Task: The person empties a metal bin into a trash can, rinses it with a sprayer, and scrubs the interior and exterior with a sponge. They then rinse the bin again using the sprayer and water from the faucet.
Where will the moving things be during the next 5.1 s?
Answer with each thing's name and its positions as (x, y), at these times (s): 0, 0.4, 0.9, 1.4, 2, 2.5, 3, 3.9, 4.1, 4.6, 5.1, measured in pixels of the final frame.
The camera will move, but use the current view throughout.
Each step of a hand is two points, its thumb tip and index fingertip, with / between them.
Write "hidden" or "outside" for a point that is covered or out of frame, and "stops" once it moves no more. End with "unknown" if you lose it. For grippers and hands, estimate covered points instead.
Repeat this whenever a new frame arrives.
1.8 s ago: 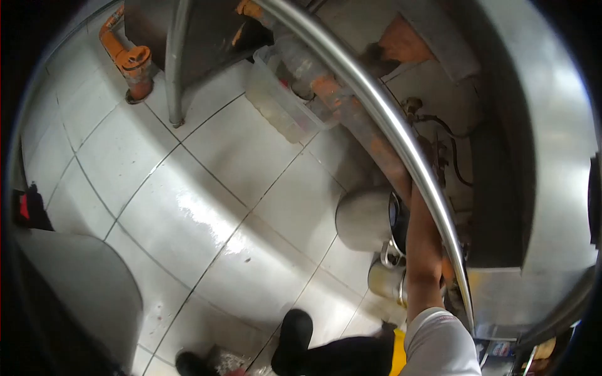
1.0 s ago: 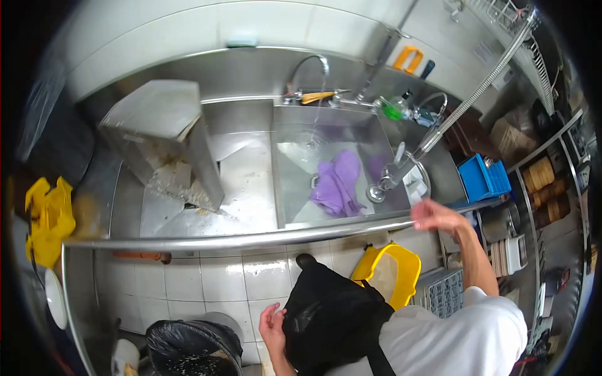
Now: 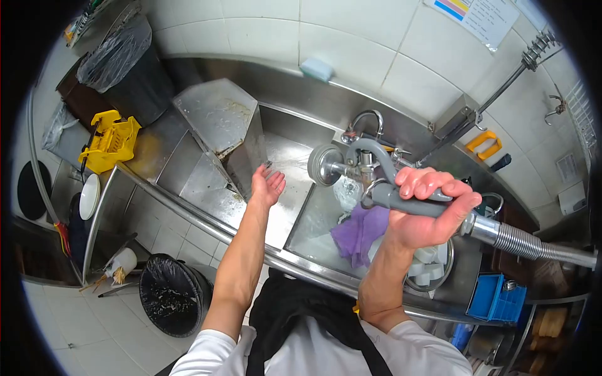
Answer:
sprayer nozzle with metal hose: (376, 183) (337, 124) (317, 93) (318, 87) (302, 103) (289, 103) (325, 99) (321, 91) (305, 69) (255, 63) (259, 79)
left hand: (264, 162)/(271, 166) (259, 174)/(267, 176) (272, 211)/(279, 210) (267, 216)/(275, 214) (261, 218)/(268, 215) (239, 217)/(246, 213) (256, 212)/(264, 210) (245, 210)/(253, 210) (223, 189)/(227, 188) (199, 246)/(202, 244) (196, 219)/(200, 216)
right hand: (479, 203)/(449, 187) (443, 113)/(404, 100) (394, 71)/(369, 70) (402, 62)/(367, 63) (392, 73)/(354, 73) (378, 70)/(347, 81) (432, 78)/(399, 91) (404, 61)/(375, 77) (395, 40)/(368, 53) (354, 26)/(331, 46) (361, 62)/(340, 67)

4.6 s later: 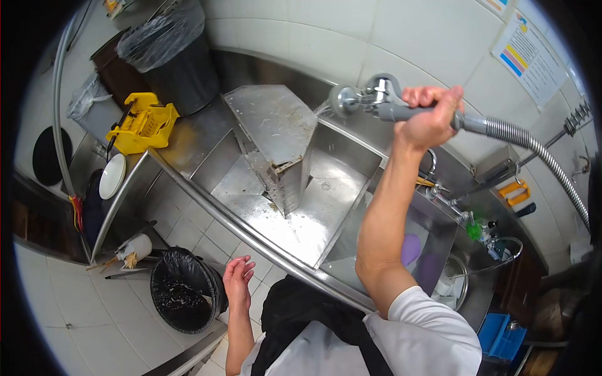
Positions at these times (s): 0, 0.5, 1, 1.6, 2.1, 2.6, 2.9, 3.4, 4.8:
angular metal bin: (273, 141) (273, 141) (273, 141) (273, 141) (273, 141) (278, 140) (279, 136) (277, 128) (253, 137)
sprayer nozzle with metal hose: (384, 105) (381, 119) (421, 262) (422, 301) stops
blue and green sponge: (378, 94) (378, 94) (378, 94) (378, 94) (373, 91) (361, 92) (332, 80) (274, 86) (278, 91)
left hand: (241, 258)/(243, 256) (242, 231)/(245, 227) (323, 245)/(327, 242) (250, 171)/(245, 166) (243, 144)/(234, 142) (258, 143)/(246, 130) (246, 137)/(242, 124) (239, 123)/(240, 114) (207, 96)/(204, 96)
right hand: (464, 90)/(438, 101) (455, 121)/(435, 120) (435, 250)/(433, 254) (386, 216)/(375, 217) (374, 96)/(378, 86) (365, 95)/(367, 85) (337, 89)/(338, 73) (281, 93)/(282, 87) (273, 100)/(275, 97)

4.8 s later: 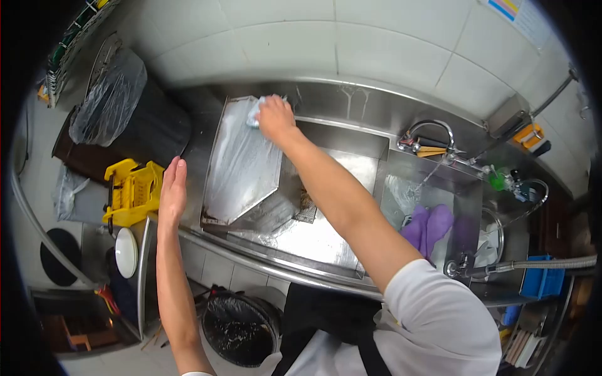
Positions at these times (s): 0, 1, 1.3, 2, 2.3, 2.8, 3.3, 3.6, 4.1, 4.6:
angular metal bin: (249, 169) (249, 169) (262, 168) (258, 157) (251, 156) (256, 159) (268, 167) (276, 163) (283, 163) (298, 164)
blue and green sponge: (256, 113) (327, 200) (312, 184) (299, 193) (304, 162) (307, 170) (313, 147) (317, 177) (317, 153) (334, 148)
left hand: (181, 160)/(177, 157) (208, 160)/(203, 154) (234, 142)/(237, 144) (221, 126)/(217, 126) (218, 127)/(213, 128) (221, 137)/(218, 133) (237, 130)/(231, 135) (249, 122)/(244, 135) (250, 122)/(242, 136) (277, 118)/(265, 127)
right hand: (254, 125)/(255, 120) (329, 190)/(326, 190) (318, 181)/(319, 172) (288, 185)/(291, 182) (294, 163)/(299, 162) (306, 167)/(310, 164) (314, 153)/(316, 147) (312, 176)/(312, 173) (317, 150)/(317, 151) (334, 155)/(337, 149)

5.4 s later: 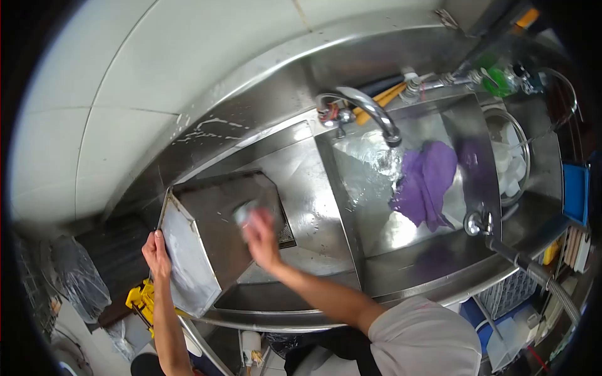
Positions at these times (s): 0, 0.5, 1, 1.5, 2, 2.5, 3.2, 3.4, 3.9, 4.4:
angular metal bin: (214, 240) (207, 238) (197, 237) (202, 238) (199, 238) (200, 232) (189, 241) (194, 255) (196, 243) (189, 262)
blue and green sponge: (245, 216) (252, 227) (239, 263) (220, 279) (269, 222) (254, 231) (263, 243) (242, 249) (281, 229) (297, 258)
left hand: (157, 228)/(158, 243) (149, 229)/(155, 238) (137, 237)/(147, 238) (151, 252)/(161, 254) (149, 250)/(157, 255) (147, 241)/(158, 248) (171, 281)/(170, 280) (183, 302)/(156, 302) (190, 290)/(180, 291) (157, 290)/(150, 287)
right hand: (245, 214)/(249, 200) (247, 232)/(253, 217) (238, 258)/(239, 248) (226, 282)/(228, 268) (265, 225)/(270, 218) (251, 239)/(250, 228) (256, 243)/(256, 228) (253, 254)/(251, 240) (279, 229)/(277, 219) (299, 254)/(304, 243)

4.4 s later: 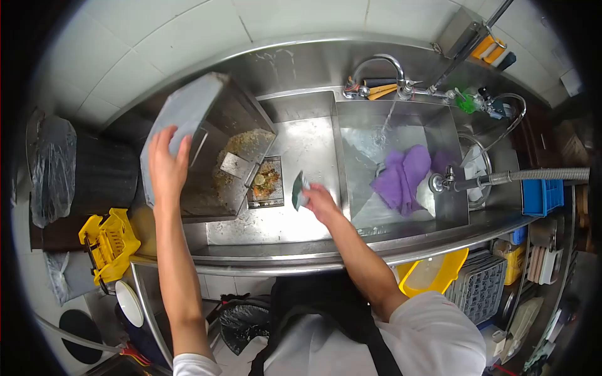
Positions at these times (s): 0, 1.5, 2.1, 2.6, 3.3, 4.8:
angular metal bin: (207, 150) (201, 152) (202, 144) (211, 167) (227, 172) (219, 165)
blue and green sponge: (298, 191) (207, 171) (216, 162) (224, 215) (250, 246) (202, 221)
left hand: (184, 135)/(174, 134) (203, 171)/(195, 170) (182, 160)/(186, 156) (202, 200)/(210, 203) (224, 239)/(232, 238) (178, 190)/(192, 191)
right hand: (304, 184)/(306, 180) (296, 98)/(281, 110) (333, 108)/(320, 122) (396, 151)/(390, 158) (387, 123)/(387, 121) (394, 136)/(379, 141)

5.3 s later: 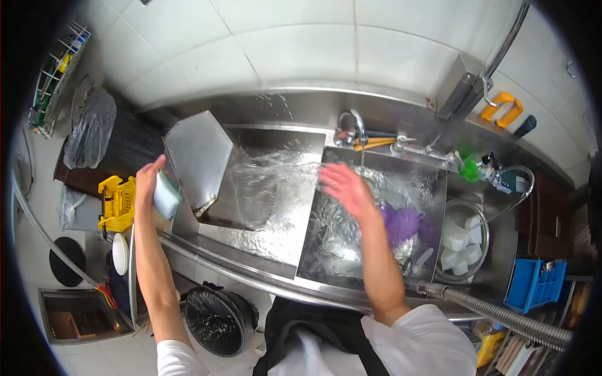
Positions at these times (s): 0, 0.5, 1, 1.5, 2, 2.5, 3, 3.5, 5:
angular metal bin: (214, 174) (213, 174) (211, 166) (213, 171) (219, 172) (219, 184) (220, 187) stops
blue and green sponge: (167, 196) (171, 206) (153, 185) (178, 158) (195, 148) (186, 169) (168, 187) (187, 196) (146, 203)
left hand: (165, 156)/(165, 166) (177, 180)/(180, 178) (160, 166)/(166, 158) (189, 131)/(186, 118) (212, 124)/(223, 118) (207, 145)/(222, 138) (201, 199)/(215, 196) (198, 168)/(188, 167) (156, 180)/(152, 180)
right hand: (346, 169)/(333, 171) (358, 175)/(350, 173) (360, 182)/(353, 181) (365, 180)/(365, 179) (382, 183)/(379, 181) (377, 173)/(380, 172) (321, 178)/(312, 177) (310, 173)/(300, 173) (259, 166)/(260, 169)

